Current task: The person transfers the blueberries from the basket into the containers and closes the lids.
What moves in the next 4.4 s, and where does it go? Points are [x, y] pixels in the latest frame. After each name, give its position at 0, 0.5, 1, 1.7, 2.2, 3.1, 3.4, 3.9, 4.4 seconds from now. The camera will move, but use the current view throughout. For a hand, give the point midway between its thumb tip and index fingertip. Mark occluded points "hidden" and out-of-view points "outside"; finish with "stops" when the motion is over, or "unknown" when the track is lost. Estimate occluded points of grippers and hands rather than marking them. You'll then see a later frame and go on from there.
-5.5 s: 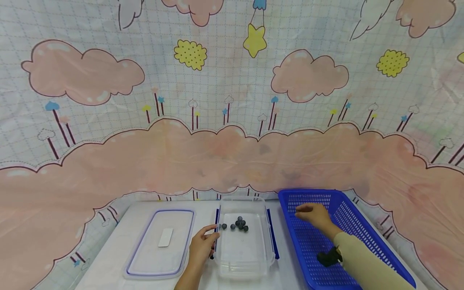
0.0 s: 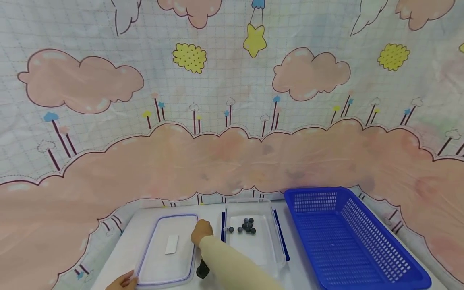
clear plastic lid with blue rim: [169, 248] [164, 243] [170, 234] [182, 224] [210, 216] [194, 229] [209, 223] [245, 219] [252, 224]
right hand: [192, 232] [189, 228] [197, 217] [207, 205] [185, 206] [212, 208] [229, 206] [261, 204] [268, 212]

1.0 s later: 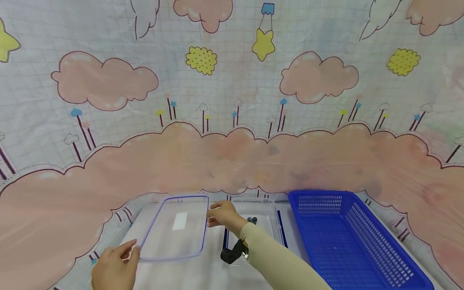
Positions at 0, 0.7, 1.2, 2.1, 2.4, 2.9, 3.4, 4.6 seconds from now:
clear plastic lid with blue rim: [177, 226] [188, 216] [215, 211] [199, 224] [214, 218] [248, 217] [255, 222] [256, 225]
left hand: [136, 242] [203, 234] [232, 232] unknown
right hand: [202, 212] [212, 201] [192, 201] [218, 205] [234, 203] [265, 203] [272, 211] [273, 215]

